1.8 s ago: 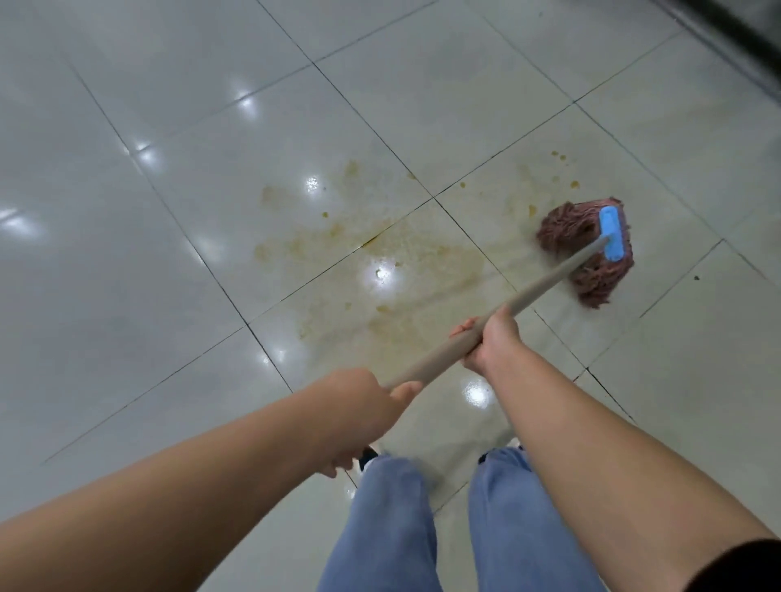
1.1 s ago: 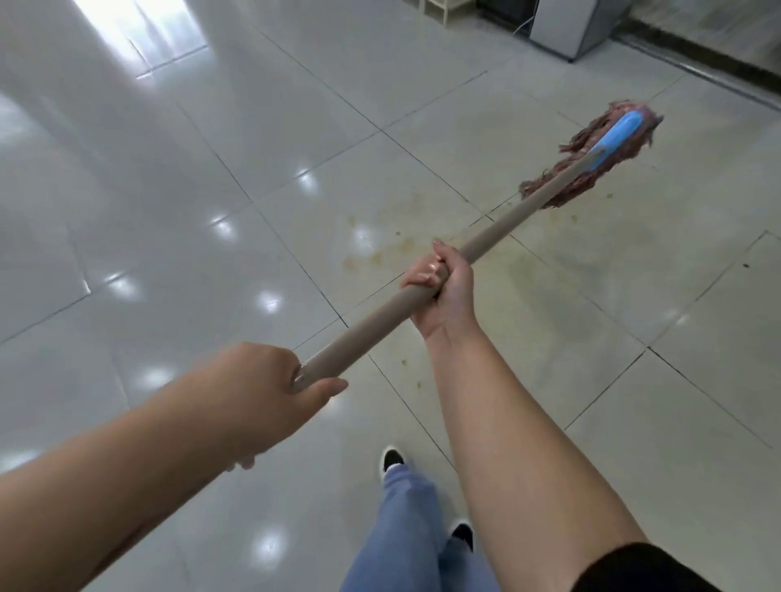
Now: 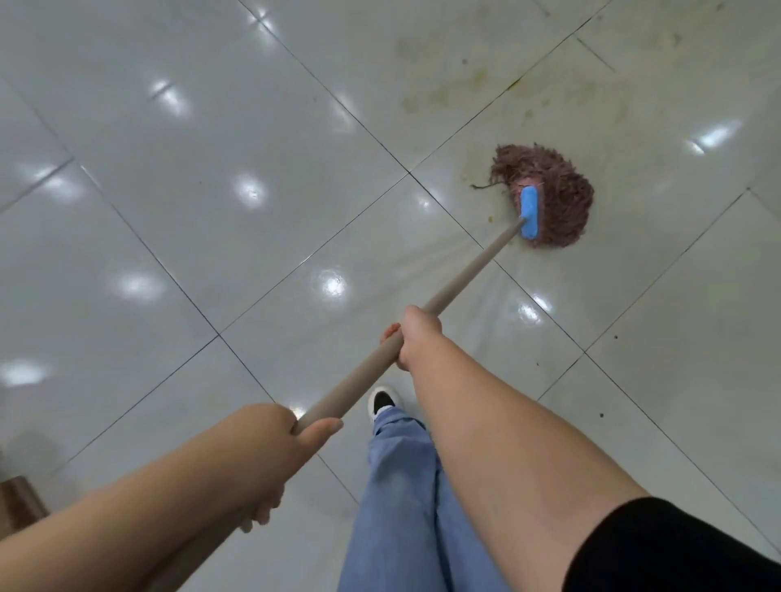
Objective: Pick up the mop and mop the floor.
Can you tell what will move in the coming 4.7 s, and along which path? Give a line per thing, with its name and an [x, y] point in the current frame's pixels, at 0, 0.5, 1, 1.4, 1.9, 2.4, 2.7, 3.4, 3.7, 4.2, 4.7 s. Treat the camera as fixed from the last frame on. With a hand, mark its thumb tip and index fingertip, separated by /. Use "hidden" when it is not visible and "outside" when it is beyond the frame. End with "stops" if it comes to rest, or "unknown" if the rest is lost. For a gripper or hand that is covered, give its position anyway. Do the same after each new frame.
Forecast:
string mop with beige handle and reddish-brown head: [451, 292] [412, 345] [193, 397] [267, 327] [569, 95] outside outside [674, 27] [507, 166] [429, 199] [685, 22]
left hand: [335, 420]/[286, 465] [296, 478]/[247, 536] [1, 538]/outside [131, 413]/[66, 480] [515, 149]/[499, 178] outside outside [624, 77]/[597, 108] [427, 236]/[386, 282] [317, 250]/[255, 297] [650, 64]/[637, 93]
right hand: [401, 315]/[402, 313] [380, 339]/[374, 352] [207, 383]/[171, 406] [278, 323]/[251, 346] [539, 129]/[536, 138] [635, 13]/[638, 9] outside [618, 85]/[622, 79] [464, 216]/[458, 216] [398, 225]/[392, 237] [635, 76]/[640, 76]

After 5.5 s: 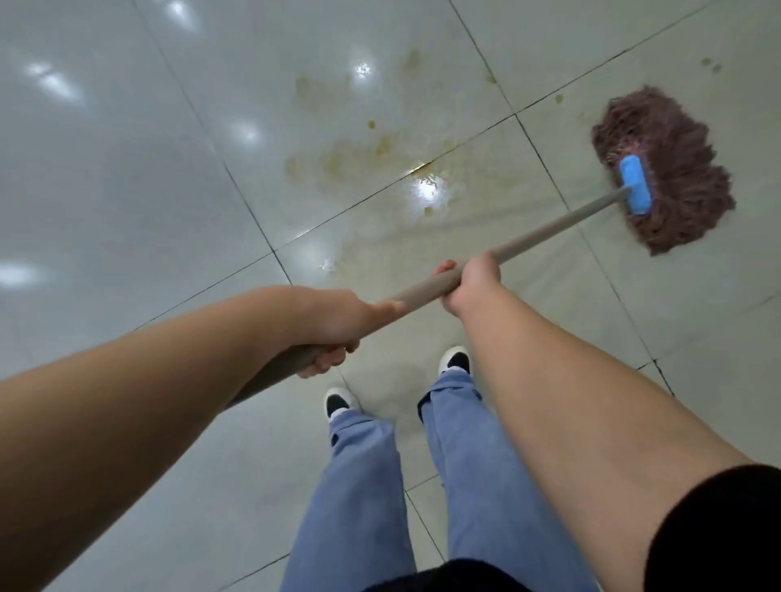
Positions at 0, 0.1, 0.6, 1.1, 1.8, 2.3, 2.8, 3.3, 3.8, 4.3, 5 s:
string mop with beige handle and reddish-brown head: [515, 248] [455, 275] [446, 291] outside outside outside [766, 24] outside [515, 52] [451, 64] outside
left hand: [407, 308]/[347, 346] [333, 339]/[266, 382] [321, 362]/[260, 419] outside/[761, 148] [747, 128]/[724, 165] unknown
right hand: [476, 251]/[461, 260] [423, 274]/[407, 283] [420, 290]/[396, 308] [761, 111]/[751, 121] [728, 118]/[715, 131] unknown

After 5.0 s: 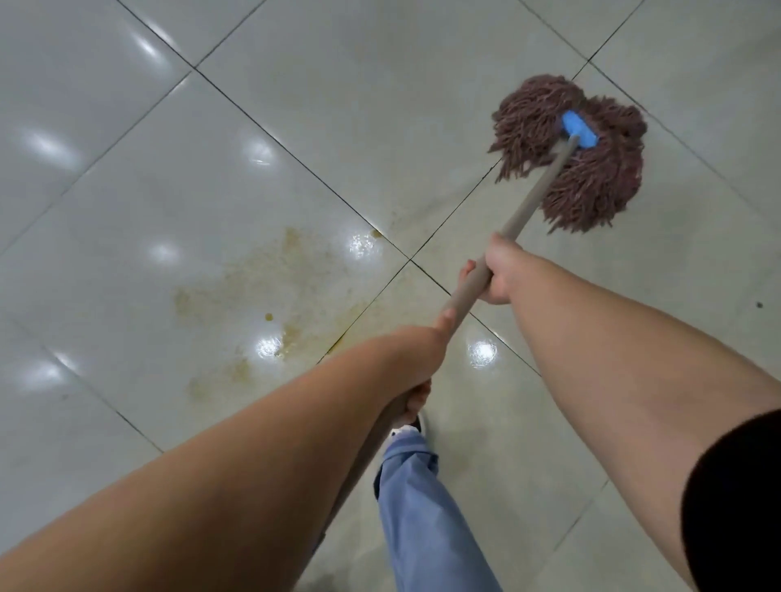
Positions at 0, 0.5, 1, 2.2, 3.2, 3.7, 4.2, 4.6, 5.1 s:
string mop with beige handle and reddish-brown head: [515, 226] [264, 474] outside [228, 563] outside outside outside outside outside
left hand: [453, 310]/[426, 372] outside outside outside outside outside outside outside outside
right hand: [486, 237]/[480, 257] [278, 436]/[258, 472] outside [238, 522]/[256, 506] outside [197, 548]/[184, 563] outside outside outside

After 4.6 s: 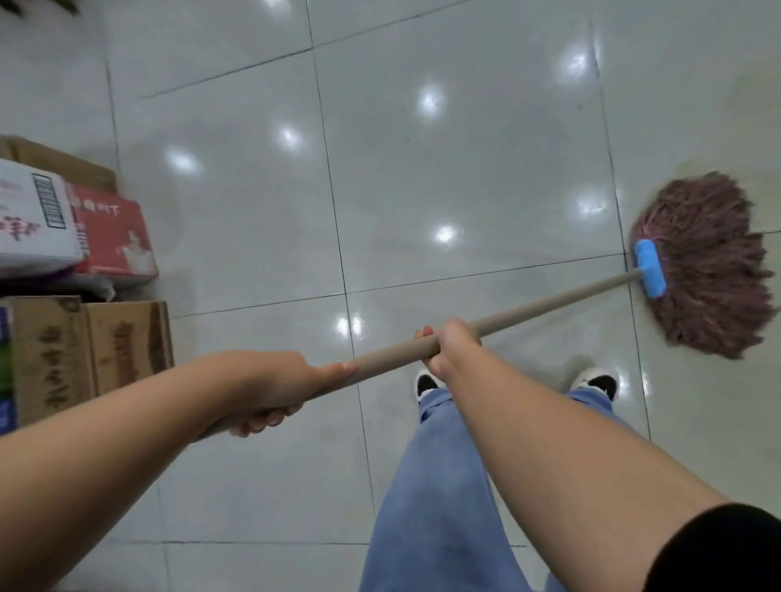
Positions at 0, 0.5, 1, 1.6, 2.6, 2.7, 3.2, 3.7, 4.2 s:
string mop with beige handle and reddish-brown head: [498, 322] [706, 277] outside [313, 361] outside outside [484, 226] [314, 198] [654, 81]
left hand: [360, 367]/[288, 404] [597, 325]/[529, 358] [768, 353]/[706, 385] [153, 414]/[82, 444] outside/[733, 318] outside/[742, 315] [346, 245]/[281, 269] [174, 238]/[97, 272] [527, 102]/[470, 120]
right hand: [440, 324]/[438, 321] [623, 286]/[611, 288] [774, 301]/[765, 299] [289, 350]/[295, 354] outside outside [456, 224]/[431, 234] [311, 211]/[288, 224] [589, 115]/[571, 128]

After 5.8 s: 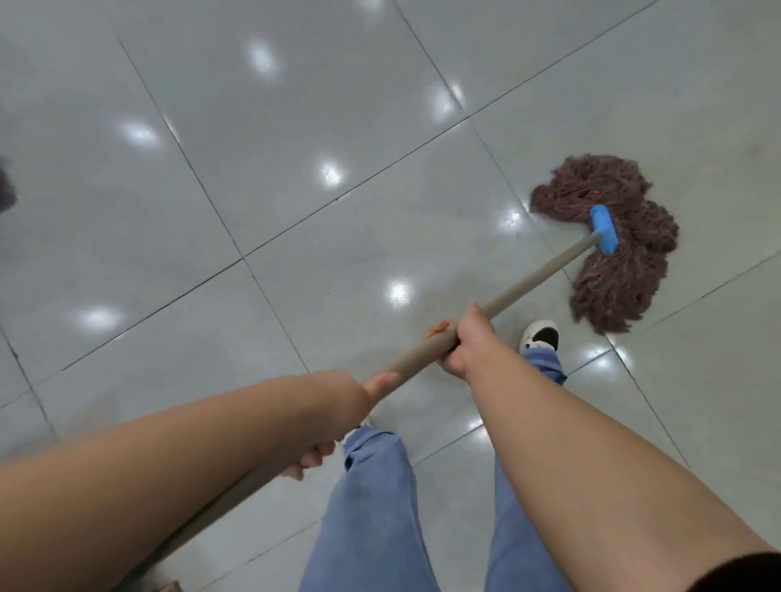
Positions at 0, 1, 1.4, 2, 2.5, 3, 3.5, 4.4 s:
string mop with beige handle and reddish-brown head: [503, 302] outside [613, 198] outside outside outside outside outside
left hand: [396, 377]/[339, 438] [746, 178]/[715, 215] [508, 243]/[448, 300] outside outside outside outside outside
right hand: [468, 297]/[450, 314] [720, 162]/[714, 172] [539, 203]/[513, 224] [757, 115]/[751, 119] outside outside outside outside

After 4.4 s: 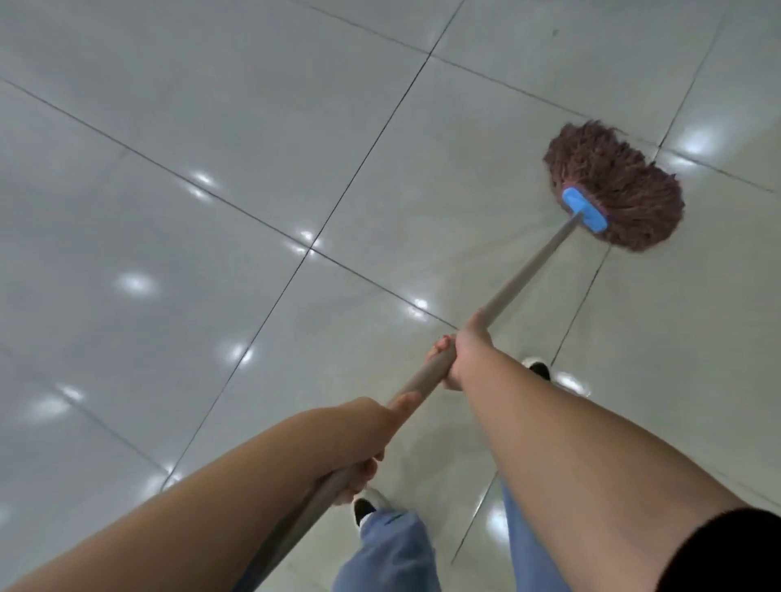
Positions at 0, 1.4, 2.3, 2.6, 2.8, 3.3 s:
string mop with beige handle and reddish-brown head: [498, 304] outside [655, 10] outside outside outside
left hand: [418, 394]/[375, 456] outside outside outside outside outside
right hand: [468, 302]/[445, 329] outside [580, 79]/[553, 96] [566, 56]/[546, 70] [587, 42]/[570, 50] [631, 47]/[629, 44]

